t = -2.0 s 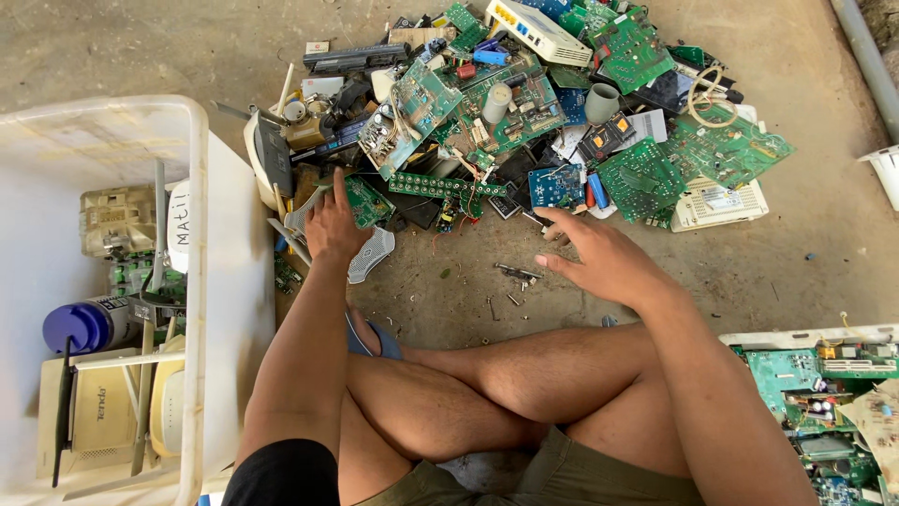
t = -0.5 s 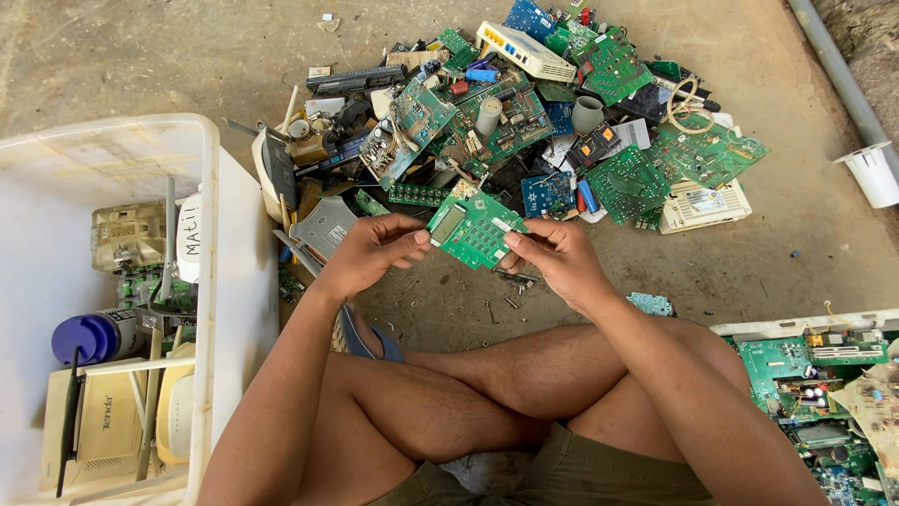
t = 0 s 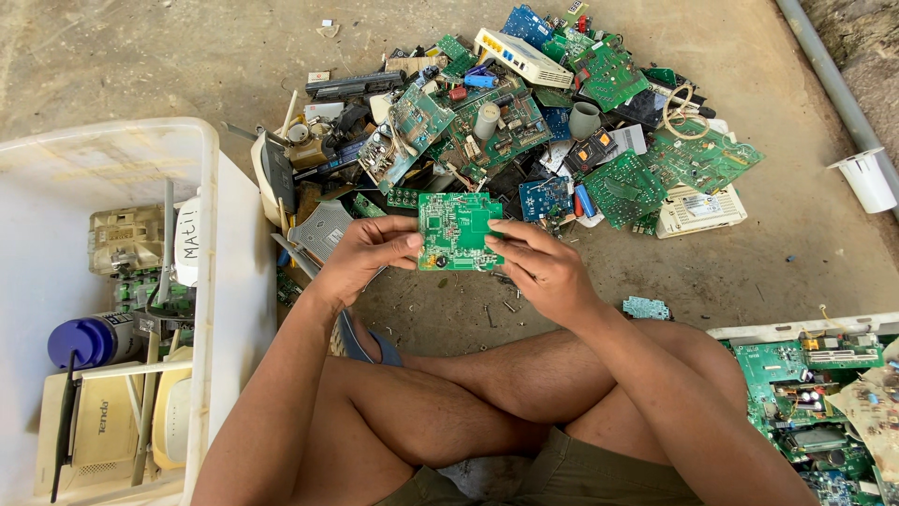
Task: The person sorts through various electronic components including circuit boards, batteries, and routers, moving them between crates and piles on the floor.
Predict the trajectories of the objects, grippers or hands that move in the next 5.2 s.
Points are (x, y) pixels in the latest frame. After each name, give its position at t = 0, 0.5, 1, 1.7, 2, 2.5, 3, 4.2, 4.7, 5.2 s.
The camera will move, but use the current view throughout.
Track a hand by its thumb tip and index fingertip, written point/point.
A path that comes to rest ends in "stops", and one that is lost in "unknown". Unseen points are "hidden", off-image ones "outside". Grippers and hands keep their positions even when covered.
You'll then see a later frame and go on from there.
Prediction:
small green circuit board with LCD: (459, 232) (452, 254) (458, 267) (461, 251) (461, 251) (461, 253) (460, 251) outside (798, 505) (800, 501)
left hand: (417, 237)/(426, 225) (423, 253)/(424, 234) (432, 257)/(436, 243) (434, 242)/(435, 227) stops
right hand: (502, 258)/(488, 243) (481, 276)/(495, 236) (475, 274)/(479, 243) (495, 248)/(495, 241) (495, 248)/(495, 241) (494, 251)/(493, 243) (493, 252)/(495, 246) outside outside/(838, 492) (830, 498)/(826, 488)

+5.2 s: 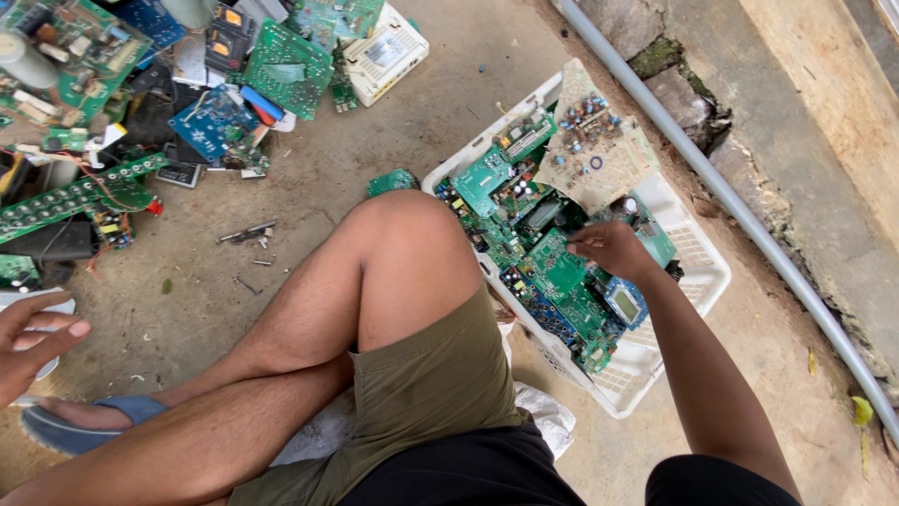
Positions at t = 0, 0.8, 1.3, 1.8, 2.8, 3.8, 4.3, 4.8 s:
small round circuit board with wires: (129, 195) (129, 195) (129, 195) (132, 193) (14, 268) (33, 250) (47, 261) (53, 262)
left hand: (88, 327)/(70, 294) (135, 314)/(126, 320) (57, 272)/(75, 290) (53, 272)/(55, 273) (1, 281)/(6, 261) (16, 277)/(18, 258) (30, 285)/(41, 276) (14, 280)/(32, 273)
right hand: (569, 249)/(567, 242) (252, 190)/(263, 183) (147, 194)/(147, 191) (145, 198)/(152, 201) (44, 241)/(39, 250) (53, 241)/(74, 250) (58, 241)/(74, 250) (71, 250)/(95, 259)

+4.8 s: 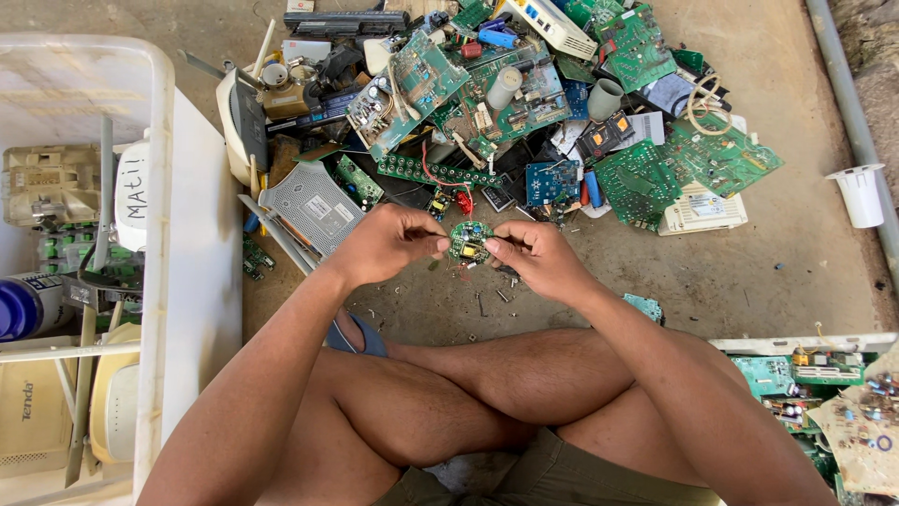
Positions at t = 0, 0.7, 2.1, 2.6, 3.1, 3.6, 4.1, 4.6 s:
small round circuit board with wires: (471, 243) (742, 294) outside hidden hidden hidden hidden hidden
square green circuit board with brown component side: (636, 181) (636, 181) (636, 181) (636, 181) (636, 181) (639, 197) (624, 206) (481, 263)
small curved green circuit board: hidden hidden hidden hidden hidden hidden (622, 206) (479, 263)
left hand: (447, 241)/(453, 241) (423, 274)/(428, 247) (432, 292)/(426, 261) (432, 295)/(427, 263) (434, 281)/(433, 247) (434, 278)/(433, 244) (463, 246)/(458, 218) (448, 258)/(455, 234)
right hand: (486, 244)/(483, 254) (766, 308)/(744, 309) outside (783, 337)/(781, 338) (661, 196)/(665, 203) (663, 207)/(672, 208) (677, 216)/(672, 205) (531, 241)/(531, 230)

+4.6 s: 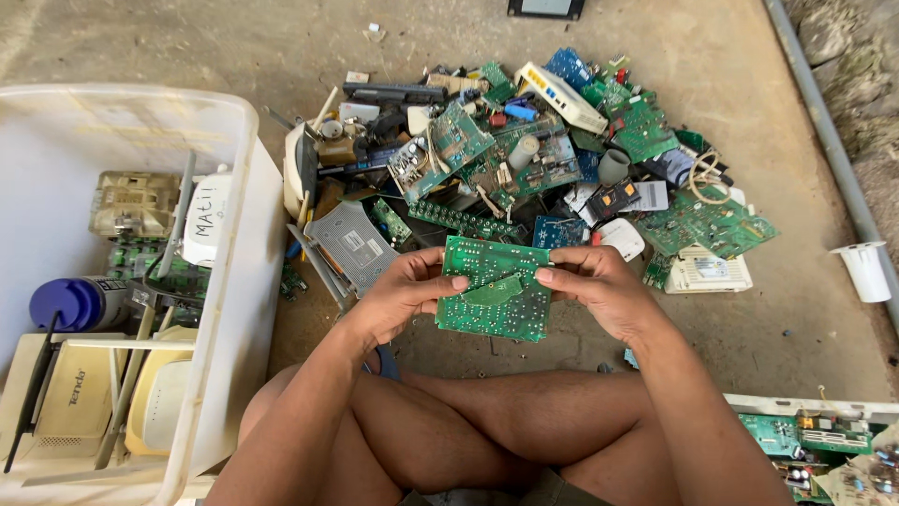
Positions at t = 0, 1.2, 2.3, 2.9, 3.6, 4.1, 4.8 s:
square green circuit board with brown component side: (494, 288) (487, 290) (486, 314) (478, 318) (466, 262) (457, 252) (460, 254)
small curved green circuit board: (493, 291) (506, 298) (511, 281) (501, 292) (548, 239) (520, 257) (523, 272)
left hand: (467, 279)/(474, 262) (463, 275)/(473, 271) (492, 285)/(485, 294) (490, 300)/(479, 301) (449, 249)/(447, 247) (434, 237)/(434, 231) (437, 239)/(437, 236)
right hand: (539, 274)/(540, 265) (509, 300)/(508, 290) (524, 285)/(520, 289) (525, 289)/(518, 277) (550, 269)/(550, 251) (529, 280)/(532, 263) (525, 280)/(525, 268)

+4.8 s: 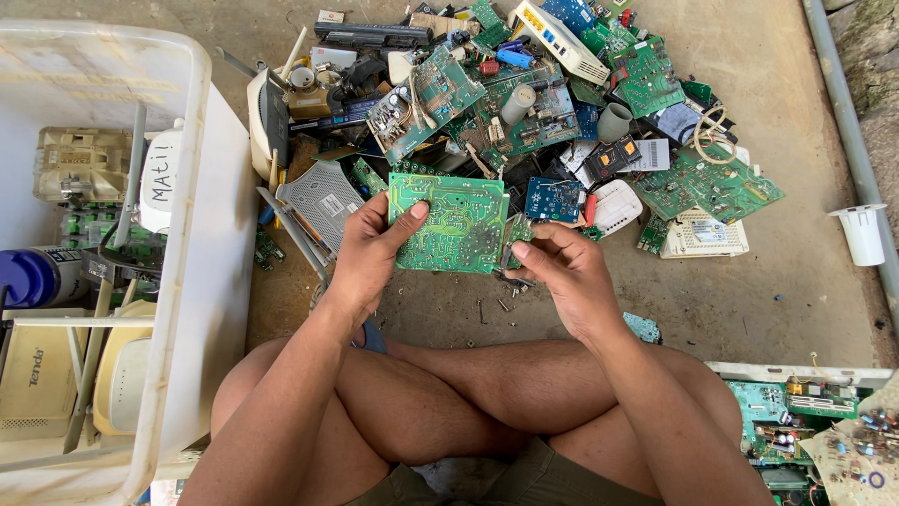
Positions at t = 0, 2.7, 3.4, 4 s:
square green circuit board with brown component side: (447, 222) (448, 247) (456, 237) (464, 222)
left hand: (420, 206)/(421, 202) (431, 237)/(426, 222) (439, 226)/(434, 206) (401, 217)/(428, 225)
right hand: (518, 250)/(518, 237) outside (492, 247)/(483, 233) (494, 253)/(480, 248)

